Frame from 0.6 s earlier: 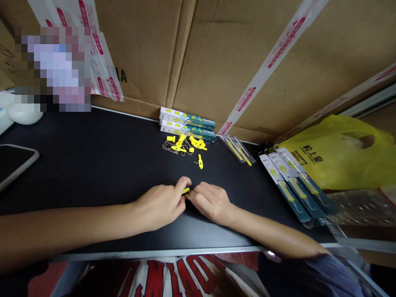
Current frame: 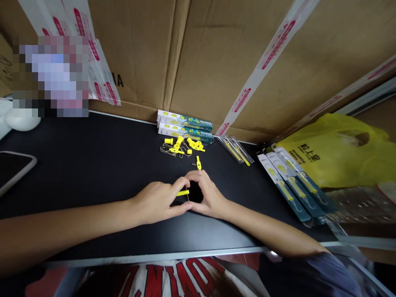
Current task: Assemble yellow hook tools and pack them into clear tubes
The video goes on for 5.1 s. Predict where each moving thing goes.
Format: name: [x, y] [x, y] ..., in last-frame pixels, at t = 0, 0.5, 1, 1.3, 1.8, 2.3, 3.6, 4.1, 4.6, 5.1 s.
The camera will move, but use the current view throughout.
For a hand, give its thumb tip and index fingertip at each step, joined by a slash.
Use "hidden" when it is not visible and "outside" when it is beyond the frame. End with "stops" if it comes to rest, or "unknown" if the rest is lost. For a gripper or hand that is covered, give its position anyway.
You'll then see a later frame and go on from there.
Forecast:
yellow rod with cap and spring: [182, 193] [184, 196] [186, 195] [186, 199] [176, 180] [177, 161] [174, 158] [181, 193] [189, 181] [186, 169]
metal wire hook: [188, 198] [188, 202] [186, 202] [189, 192] [190, 179] [200, 170] [181, 188] [161, 222] [168, 208] [159, 186]
left hand: [189, 202]/[185, 187] [186, 208]/[188, 188] [188, 209]/[178, 198] [185, 204]/[174, 199] [185, 182]/[176, 183] [161, 137]/[184, 157] [170, 146]/[176, 147] [193, 180]/[190, 186] [192, 182]/[191, 188] [183, 173]/[183, 174]
right hand: [183, 205]/[186, 185] [189, 192]/[185, 190] [189, 190]/[187, 192] [189, 188]/[188, 191] [197, 176]/[200, 185] [202, 170]/[202, 179] [188, 194]/[190, 203] [195, 188]/[187, 179] [202, 167]/[200, 168] [203, 163]/[201, 163]

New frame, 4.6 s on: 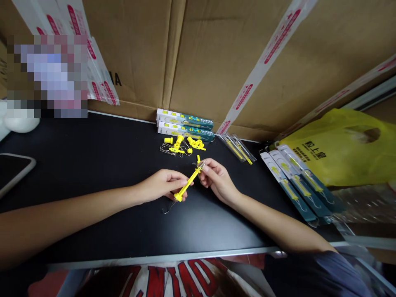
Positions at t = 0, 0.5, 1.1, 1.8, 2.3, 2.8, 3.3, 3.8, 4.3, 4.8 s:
yellow rod with cap and spring: [189, 181] [187, 169] [185, 168] [186, 171] [186, 174] [185, 172] [175, 179] [184, 182] [178, 180] [182, 179]
metal wire hook: [168, 209] [159, 187] [159, 187] [158, 191] [156, 193] [155, 191] [147, 201] hidden hidden hidden
flat yellow slotted connector: [198, 145] [198, 145] [198, 145] [198, 145] [198, 145] [199, 146] [204, 176] [201, 185] [202, 183] [202, 182]
left hand: [192, 182]/[192, 188] [183, 173]/[183, 174] [185, 176]/[185, 175] [183, 177]/[183, 176] [181, 179]/[182, 182] [185, 174]/[182, 177] [177, 182]/[176, 179] [184, 183]/[187, 183] [179, 181]/[179, 183] [185, 181]/[184, 185]
right hand: [202, 166]/[200, 168] [203, 162]/[202, 162] [202, 163]/[198, 160] [200, 165]/[196, 164] [207, 153]/[204, 150] [207, 155]/[207, 150] [205, 179]/[209, 173] [201, 188]/[191, 179] [203, 188]/[194, 180] [203, 188]/[198, 179]

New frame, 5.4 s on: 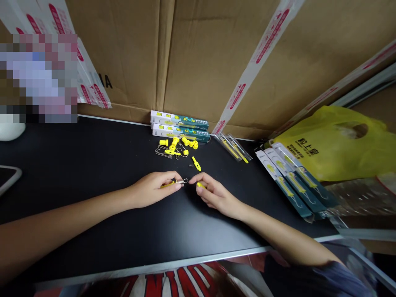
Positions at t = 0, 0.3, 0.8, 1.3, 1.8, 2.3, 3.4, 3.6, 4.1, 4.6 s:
yellow rod with cap and spring: [168, 185] [174, 184] [171, 189] [179, 189] [180, 191] [182, 191] [175, 193] [160, 213] stops
flat yellow slotted connector: [200, 186] [203, 190] [206, 187] [196, 190] [194, 193] [196, 193] [198, 191] [196, 191] stops
left hand: [181, 186]/[180, 188] [181, 187]/[180, 191] [183, 190]/[180, 189] [181, 193]/[179, 191] [182, 193]/[178, 193] [181, 194]/[178, 194] [188, 191]/[179, 194] stops
right hand: [196, 188]/[192, 185] [195, 191]/[197, 187] [203, 178]/[200, 191] [200, 191]/[195, 193] [196, 197]/[195, 195] [198, 196]/[196, 195] [197, 184]/[193, 187] [193, 185]/[192, 187] stops

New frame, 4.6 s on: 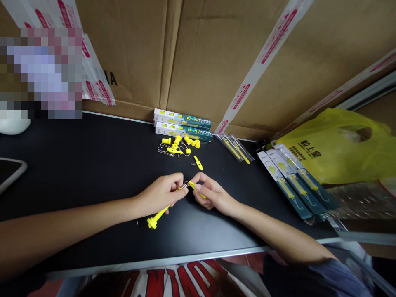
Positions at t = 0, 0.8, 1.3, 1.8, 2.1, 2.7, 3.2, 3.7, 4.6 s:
yellow rod with cap and spring: [162, 212] [162, 215] [162, 217] [165, 214] [168, 204] [167, 201] [164, 202] [166, 202] [166, 193]
metal wire hook: [140, 224] hidden hidden [147, 222] [137, 215] [130, 212] stops
flat yellow slotted connector: [196, 189] [196, 191] [195, 191] [194, 189] [200, 188] [198, 189] [202, 186] [196, 188] [193, 172]
left hand: [189, 189]/[178, 192] [189, 190]/[178, 194] [188, 190]/[179, 194] [190, 189]/[184, 197] [191, 188]/[188, 198] [190, 189]/[184, 202] [191, 186]/[182, 200] [191, 190]/[192, 199] [188, 176]/[185, 184]
right hand: [194, 185]/[194, 187] [194, 186]/[195, 188] [194, 189]/[195, 189] [194, 193]/[195, 189] [196, 194]/[198, 189] [196, 194]/[195, 191] [203, 187]/[203, 187] [202, 188]/[198, 187] [226, 151]/[225, 148]

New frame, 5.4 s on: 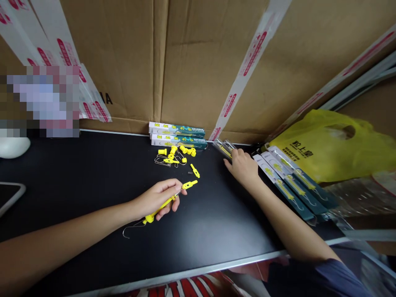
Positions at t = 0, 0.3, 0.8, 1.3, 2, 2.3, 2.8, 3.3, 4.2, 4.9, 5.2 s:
yellow rod with cap and spring: [165, 204] [165, 204] [166, 206] [166, 205] [162, 200] [160, 201] [159, 210] [165, 211] [183, 197] [188, 200] [197, 187]
metal wire hook: [130, 228] [129, 228] [130, 229] [129, 228] [136, 234] [140, 240] [141, 244] [141, 240] [166, 228] [163, 232] hidden
flat yellow slotted connector: [189, 184] [189, 184] [190, 185] [191, 184] [185, 183] [181, 183] [186, 184] [193, 192] [208, 183] [213, 188] [235, 170]
clear plastic tube: [223, 151] [224, 155] [219, 164] [220, 165] [218, 170] [216, 173] [218, 188] [205, 185] [214, 180] [219, 186] [242, 168]
left hand: [183, 185]/[184, 195] [184, 186]/[185, 196] [186, 189]/[186, 197] [185, 189]/[186, 197] [179, 179]/[177, 183] [178, 180]/[174, 181] [185, 186]/[180, 189] [180, 203]/[188, 188] [187, 199]/[180, 208] [192, 199]/[182, 197] [187, 186]/[187, 191]
right hand: [226, 159]/[233, 155] [226, 162]/[232, 162] [214, 166]/[209, 168] [212, 167]/[209, 170] [208, 172]/[209, 173] [208, 174]/[209, 175] [202, 192]/[205, 182] [201, 189]/[194, 186] [209, 184]/[201, 181] [198, 202]/[195, 193] [216, 181]/[215, 176]

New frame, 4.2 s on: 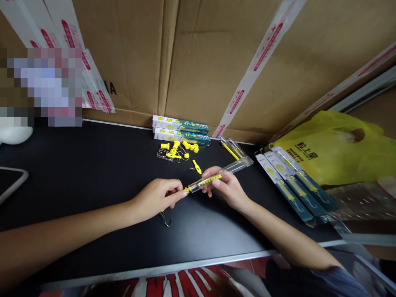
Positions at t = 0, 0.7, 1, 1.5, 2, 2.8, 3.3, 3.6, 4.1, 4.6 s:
yellow rod with cap and spring: [184, 191] [190, 195] [199, 183] [207, 180] [209, 183] [208, 187] [207, 189] [206, 192] [203, 192] [182, 164]
flat yellow slotted connector: [210, 179] [215, 184] [239, 167] [245, 160] [247, 159] [247, 164] [238, 162] [239, 166] [249, 181] [219, 153]
clear plastic tube: [219, 175] [225, 181] [250, 163] [255, 156] [227, 174] [227, 176] [222, 177] [222, 180] [224, 187] [199, 159]
left hand: [188, 194]/[181, 202] [194, 194]/[184, 192] [189, 181]/[188, 187] [192, 192]/[188, 199] [192, 196]/[190, 202] [194, 200]/[187, 206] [193, 203]/[183, 213] [192, 206]/[183, 215] [196, 199]/[185, 202] [173, 166]/[167, 178]
right hand: [212, 180]/[204, 177] [200, 197]/[197, 188] [219, 177]/[218, 172] [226, 168]/[226, 165] [201, 194]/[199, 185] [200, 195]/[197, 189] [197, 198]/[195, 192] [197, 202]/[194, 194] [194, 201]/[189, 191] [200, 175]/[197, 171]

